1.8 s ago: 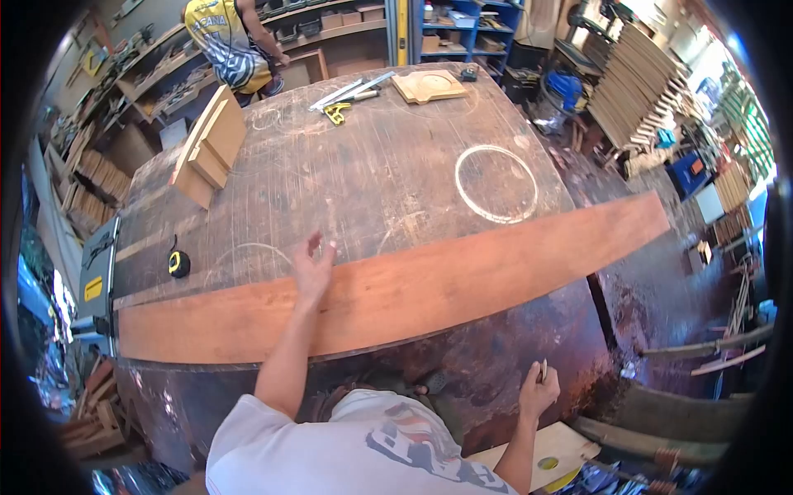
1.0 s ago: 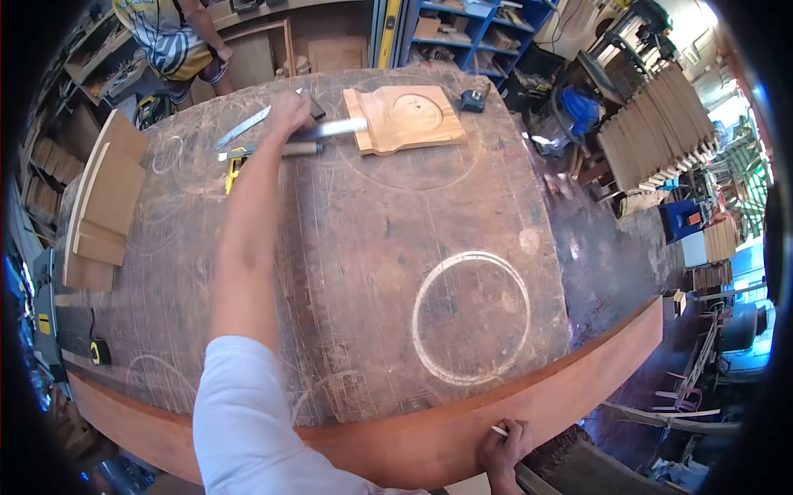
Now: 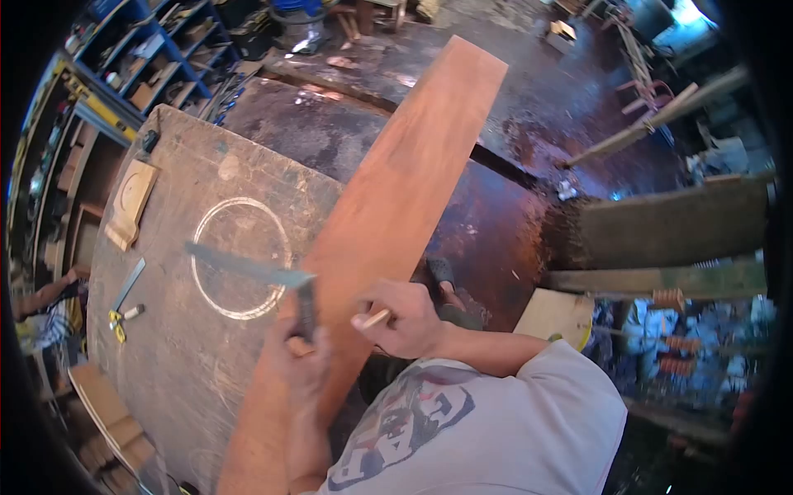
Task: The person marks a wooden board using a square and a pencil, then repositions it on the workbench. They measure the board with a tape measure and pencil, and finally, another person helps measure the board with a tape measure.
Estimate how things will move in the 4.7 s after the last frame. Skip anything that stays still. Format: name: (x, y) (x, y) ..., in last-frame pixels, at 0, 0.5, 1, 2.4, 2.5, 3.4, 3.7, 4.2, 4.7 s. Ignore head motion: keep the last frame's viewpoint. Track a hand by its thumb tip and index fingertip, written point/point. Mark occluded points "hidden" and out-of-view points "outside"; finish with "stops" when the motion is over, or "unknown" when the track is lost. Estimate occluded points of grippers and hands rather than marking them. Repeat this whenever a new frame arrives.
metal try square with dark handle: (264, 271) (483, 118) (464, 130) (484, 72) (485, 71) (482, 72) (486, 70) (484, 73) (480, 86)
wooden pencil: (375, 319) (487, 172) (466, 190) (490, 133) (492, 131) (499, 74) (473, 79) (481, 87) (495, 132)
left hand: (321, 328)/(297, 319) (473, 194)/(461, 157) (468, 211)/(452, 177) (485, 144)/(464, 106) (485, 143)/(464, 105) (485, 146)/(452, 104) (485, 146)/(453, 104) (483, 147)/(453, 104) (484, 158)/(465, 127)
right hand: (358, 318)/(361, 302) (471, 183)/(467, 190) (461, 200)/(458, 210) (482, 138)/(483, 151) (485, 135)/(481, 146) (493, 63)/(475, 74) (464, 75)/(455, 77) (471, 87)/(469, 90) (483, 138)/(486, 147)

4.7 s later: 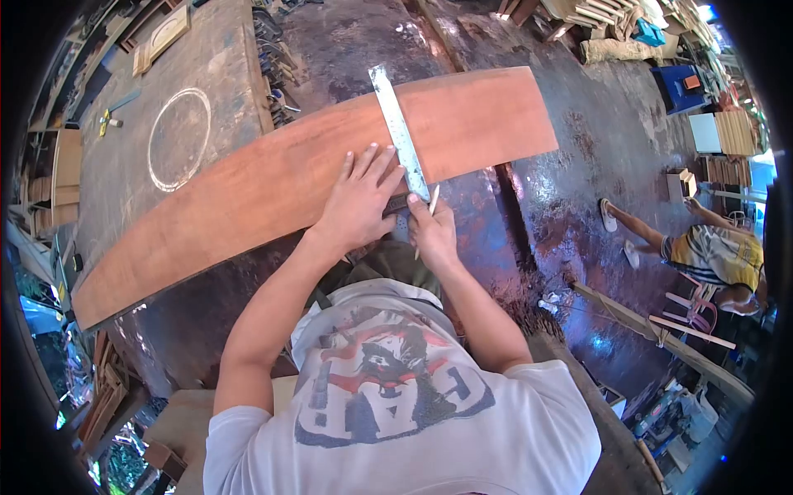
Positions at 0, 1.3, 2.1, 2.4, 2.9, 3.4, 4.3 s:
metal try square with dark handle: (403, 140) (265, 194) (266, 192) (265, 192) (261, 190) (263, 191) (268, 189)
wooden pencil: (432, 204) (296, 259) (298, 253) (297, 253) (286, 184) (279, 161) (279, 223)
left hand: (389, 219)/(398, 171) (260, 258)/(257, 201) (261, 258)/(257, 200) (260, 256)/(255, 197) (258, 256)/(254, 187) (258, 255)/(256, 185) (264, 248)/(258, 182)
right hand: (409, 199)/(406, 210) (278, 242)/(281, 253) (277, 243)/(281, 254) (277, 243)/(282, 256) (273, 174)/(275, 176) (270, 159)/(269, 149) (270, 220)/(275, 218)

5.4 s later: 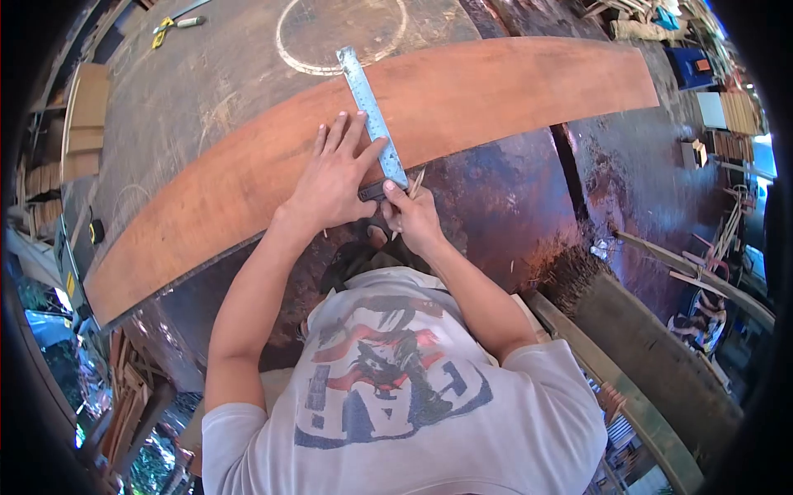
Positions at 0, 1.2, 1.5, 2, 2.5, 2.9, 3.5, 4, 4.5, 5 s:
metal try square with dark handle: (377, 126) (379, 121) (380, 121) (379, 120) (377, 118) (376, 118) (376, 122) (254, 205) (232, 195) (236, 192)
wooden pencil: (410, 198) (416, 194) (417, 193) (417, 194) (494, 128) (398, 82) (445, 193) (308, 256) (268, 253) (270, 251)
left hand: (366, 198)/(383, 137) (369, 196)/(383, 133) (371, 195)/(385, 128) (372, 195)/(383, 127) (365, 196)/(372, 110) (365, 198)/(371, 107) (362, 196)/(372, 109) (272, 277)/(250, 218) (236, 256)/(227, 196) (237, 255)/(229, 193)
right hand: (388, 180)/(386, 195) (392, 183)/(393, 203) (392, 182)/(391, 200) (390, 183)/(389, 200) (485, 115)/(466, 125) (385, 80)/(384, 69) (419, 190)/(430, 208) (280, 262)/(293, 269) (245, 241)/(255, 253) (247, 239)/(259, 257)

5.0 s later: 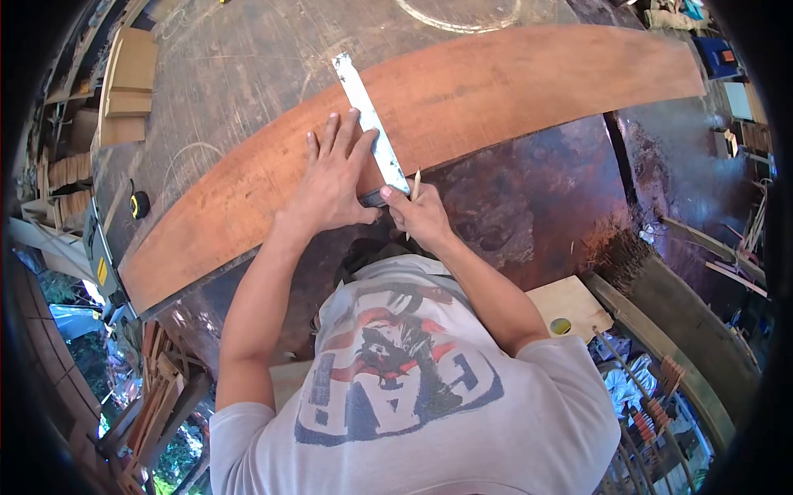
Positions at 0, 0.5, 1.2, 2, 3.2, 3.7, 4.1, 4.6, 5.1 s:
metal try square with dark handle: (375, 131) (374, 129) (372, 127) (369, 128) (239, 204) stops
wooden pencil: (413, 200) (414, 198) (415, 196) (385, 89) (279, 257) (282, 255) (281, 253) (274, 218) (241, 190)
left hand: (369, 206)/(372, 129) (366, 207)/(369, 129) (366, 204)/(365, 120) (369, 209)/(357, 120) (246, 262)/(231, 209) (249, 262)/(236, 206) (247, 262)/(235, 205) (247, 263)/(230, 199) (249, 261)/(229, 197)
right hand: (386, 186)/(394, 209) (382, 190)/(389, 205) (382, 191)/(389, 211) (367, 86)/(369, 83) (258, 250)/(269, 260) (260, 247)/(269, 260) (260, 246)/(267, 260) (250, 207)/(260, 206) (228, 189)/(227, 180)

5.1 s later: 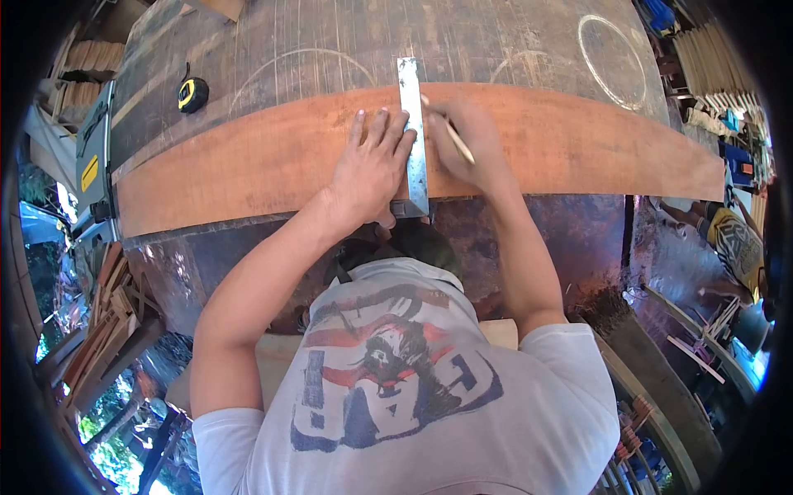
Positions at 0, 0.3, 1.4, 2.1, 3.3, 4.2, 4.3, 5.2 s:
metal try square with dark handle: (415, 142) (415, 144) (258, 168) (259, 167) (260, 165) (258, 164) stops
wooden pencil: (450, 131) (404, 157) (279, 239) (278, 239) (279, 237) (278, 228) (286, 263) hidden
left hand: (383, 213)/(409, 129) (385, 213)/(410, 132) (244, 229)/(249, 171) stops
right hand: (432, 121)/(432, 111) (432, 251)/(446, 252) (260, 223)/(264, 229) (261, 224)/(264, 234) (260, 225)/(263, 236) (262, 224)/(269, 239) (278, 220)/(289, 234) (271, 261)/(282, 260)

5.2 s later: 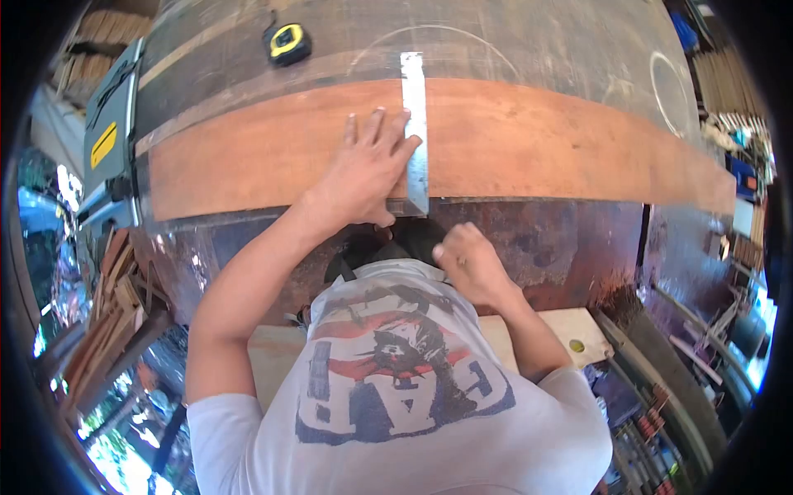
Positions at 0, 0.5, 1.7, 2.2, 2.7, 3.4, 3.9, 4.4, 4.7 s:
metal try square with dark handle: (416, 140) (295, 176) (260, 159) (256, 162) (308, 173) (257, 160) stops
wooden pencil: hidden hidden (273, 230) (271, 235) (308, 263) (271, 230) stops
left hand: (383, 209)/(417, 136) (299, 253)/(293, 191) unknown
right hand: (437, 252)/(445, 251) (306, 247)/(313, 250) (256, 212)/(258, 225) (255, 215)/(258, 223) (298, 240)/(300, 244) (257, 211)/(257, 226) stops

